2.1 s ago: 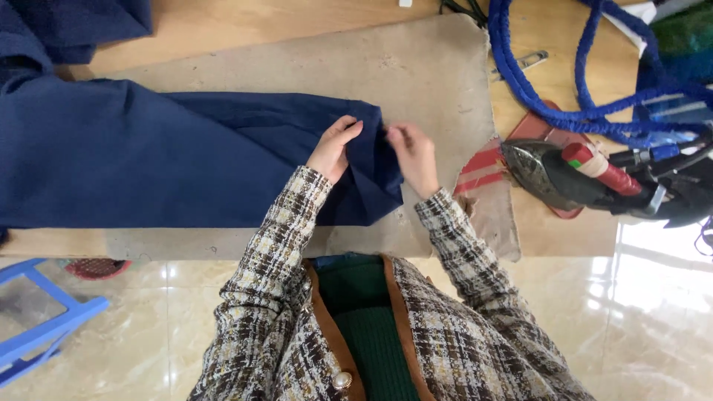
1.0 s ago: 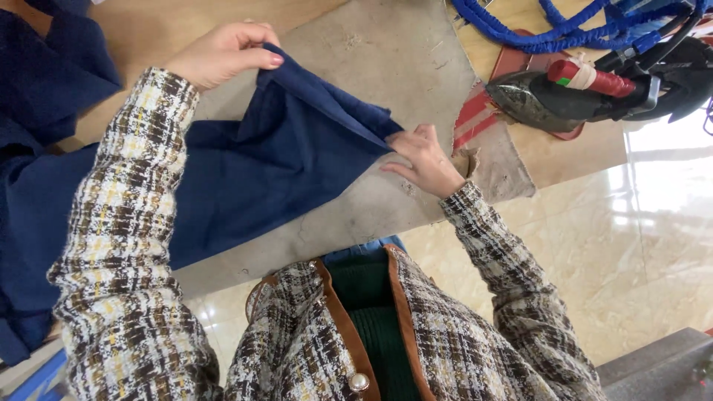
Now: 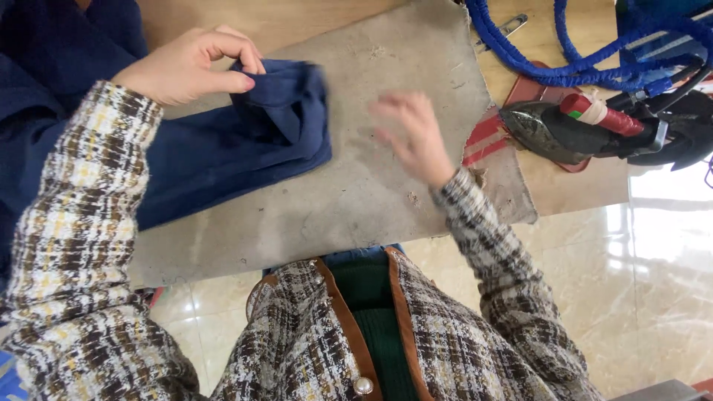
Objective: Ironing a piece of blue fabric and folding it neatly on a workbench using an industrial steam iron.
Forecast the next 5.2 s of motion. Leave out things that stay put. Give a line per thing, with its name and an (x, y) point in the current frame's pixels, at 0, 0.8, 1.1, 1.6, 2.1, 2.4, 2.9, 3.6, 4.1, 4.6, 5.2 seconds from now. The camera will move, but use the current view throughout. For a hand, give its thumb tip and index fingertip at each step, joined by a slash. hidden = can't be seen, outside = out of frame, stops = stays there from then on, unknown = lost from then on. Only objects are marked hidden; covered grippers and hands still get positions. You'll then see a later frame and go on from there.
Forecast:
navy blue fabric trousers: (189, 162) (148, 172) (153, 169) (104, 172) (127, 168) (130, 167) (122, 164) (202, 175) (199, 175) (190, 179) (186, 184)
right hand: (376, 127)/(372, 103) (344, 115)/(343, 102) (358, 109)/(353, 96) (330, 109)/(328, 104) (359, 94)/(359, 110) (352, 126)/(356, 102) (350, 119)/(352, 117) (384, 136)/(390, 138) (406, 157)/(399, 148) (405, 199)/(410, 183) (374, 98)/(392, 114)

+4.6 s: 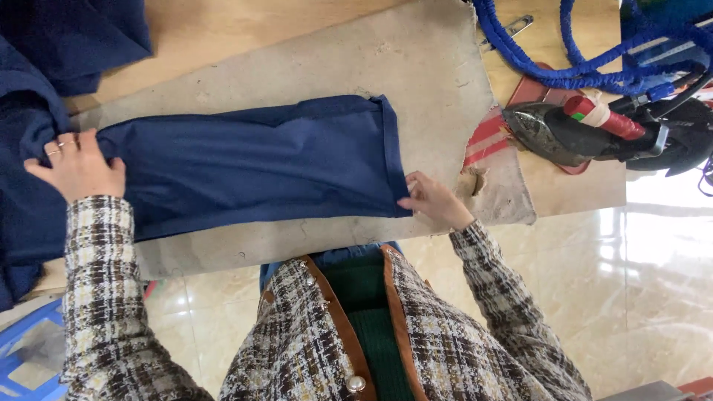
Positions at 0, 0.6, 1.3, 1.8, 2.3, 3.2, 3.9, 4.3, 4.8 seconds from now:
navy blue fabric trousers: (184, 173) (180, 178) (185, 156) stops
left hand: (115, 163)/(91, 139) (85, 160)/(72, 153) (141, 129)/(101, 92) (348, 194)/(350, 160) (379, 182)/(374, 173) (344, 60)/(340, 74) (365, 60)/(357, 70) (369, 93)/(371, 80) (359, 94)/(370, 86)
right hand: (401, 199)/(406, 183) (373, 97)/(390, 113) (403, 88)/(399, 86) (391, 142)/(396, 134) (384, 67)/(386, 75) (379, 67)/(392, 68) (389, 66)/(404, 64) (390, 56)/(396, 55) (385, 114)/(399, 100)

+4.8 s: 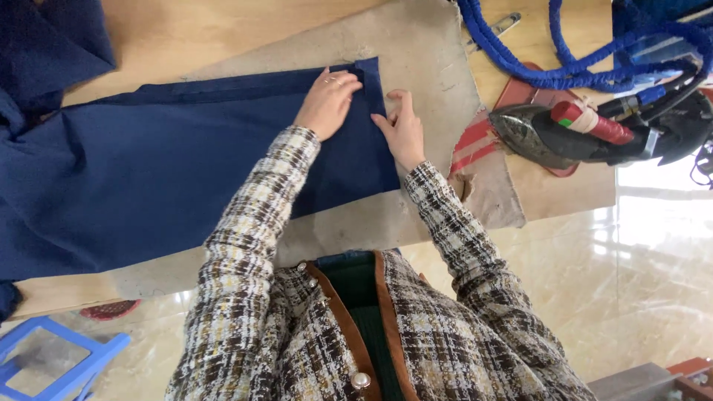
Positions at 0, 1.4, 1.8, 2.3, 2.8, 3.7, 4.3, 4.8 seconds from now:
left hand: (348, 95)/(359, 86) (351, 142)/(351, 143) (349, 140)/(351, 141) (381, 213)/(383, 185) (352, 105)/(351, 100) (354, 67)/(349, 75) (357, 73)/(353, 72) (341, 58)/(348, 65)
right hand: (376, 116)/(390, 100) (392, 133)/(382, 129) (378, 144)/(381, 135) (398, 179)/(400, 178) (395, 177)/(397, 159) (387, 73)/(382, 74) (383, 74)/(372, 88) (375, 75)/(374, 82)

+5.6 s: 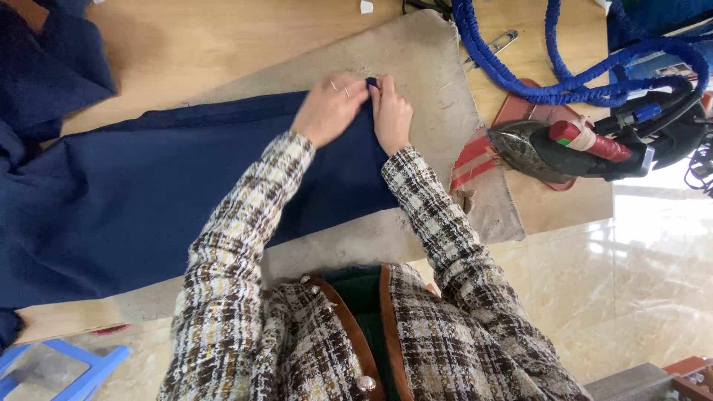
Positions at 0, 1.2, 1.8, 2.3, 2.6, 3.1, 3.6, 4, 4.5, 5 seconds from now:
navy blue fabric trousers: (162, 189) (166, 183) (187, 182) stops
steam iron with red handle: (567, 151) (567, 151) (567, 151) (569, 146) (555, 151) (429, 115) (401, 107) (429, 145) (405, 89) (428, 175)
left hand: (356, 100)/(360, 90) (355, 100)/(363, 81) (395, 227)/(391, 185) (396, 230)/(390, 196) (396, 231)/(392, 198) (404, 207)/(388, 200) (403, 212)/(391, 203) (403, 226)/(397, 212) (405, 226)/(399, 211) (395, 231)/(398, 217)
right hand: (372, 85)/(378, 85) (383, 248)/(384, 214) (606, 184)/(662, 151) (567, 150)/(595, 127) (548, 138)/(564, 124) (409, 110)/(435, 92) (381, 107)/(408, 84) (419, 163)/(442, 130) (385, 81)/(407, 52) (416, 196)/(434, 165)

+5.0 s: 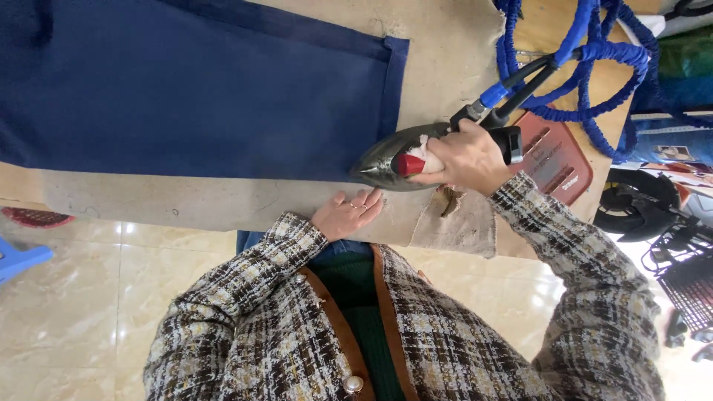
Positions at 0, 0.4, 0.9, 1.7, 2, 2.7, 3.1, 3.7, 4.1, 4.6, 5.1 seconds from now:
navy blue fabric trousers: (173, 89) (173, 89) (173, 89) (173, 89) (173, 89) (107, 87) (8, 95) (173, 151) (121, 111) stops
steam iron with red handle: (429, 158) (429, 55) (417, 150) (542, 175) (557, 177) (557, 186) (557, 186) (557, 186) (557, 186) (550, 176) (517, 176)
left hand: (373, 212)/(381, 199) (373, 211)/(377, 185) (370, 206)/(370, 201) (311, 197)/(327, 180) (374, 180)/(388, 167) (225, 101)/(231, 83) (16, 9)/outside outside (334, 27)/(330, 24) (318, 47)/(322, 31) (356, 204)/(363, 175)
right hand: (408, 179)/(436, 154) (410, 43)/(441, 24) (396, 164)/(422, 139) (541, 160)/(565, 166) (556, 148)/(585, 154) (377, 85)/(371, 77) (337, 61)/(335, 49) (379, 199)/(393, 200) (374, 178)/(377, 171) (522, 165)/(558, 150) (505, 165)/(533, 160)

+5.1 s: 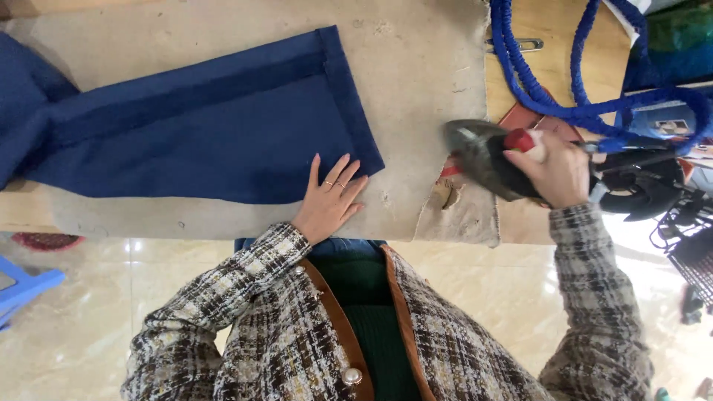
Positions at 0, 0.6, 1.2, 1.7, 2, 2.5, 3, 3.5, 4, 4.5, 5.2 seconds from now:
steam iron with red handle: (518, 162) (419, 149) (387, 73) (419, 148) (407, 128) (380, 43) (385, 94) (373, 53) (382, 98) (445, 148) (558, 160)
left hand: (360, 202)/(365, 173) (339, 101)/(350, 82) (322, 45)/(330, 41) (355, 105)/(343, 34) (336, 62)/(336, 24) (301, 2)/outside (199, 101)/(179, 54) (162, 84)/(145, 57) (159, 81)/(141, 58) (160, 89)/(141, 61) (329, 66)/(357, 57)
right hand: (505, 152)/(533, 145) (394, 161)/(425, 141) (363, 82)/(387, 53) (399, 179)/(426, 149) (387, 157)/(416, 131) (355, 53)/(383, 31) (364, 115)/(387, 85) (349, 58)/(377, 34) (362, 125)/(384, 95) (430, 171)/(447, 144) (565, 129)/(581, 120)

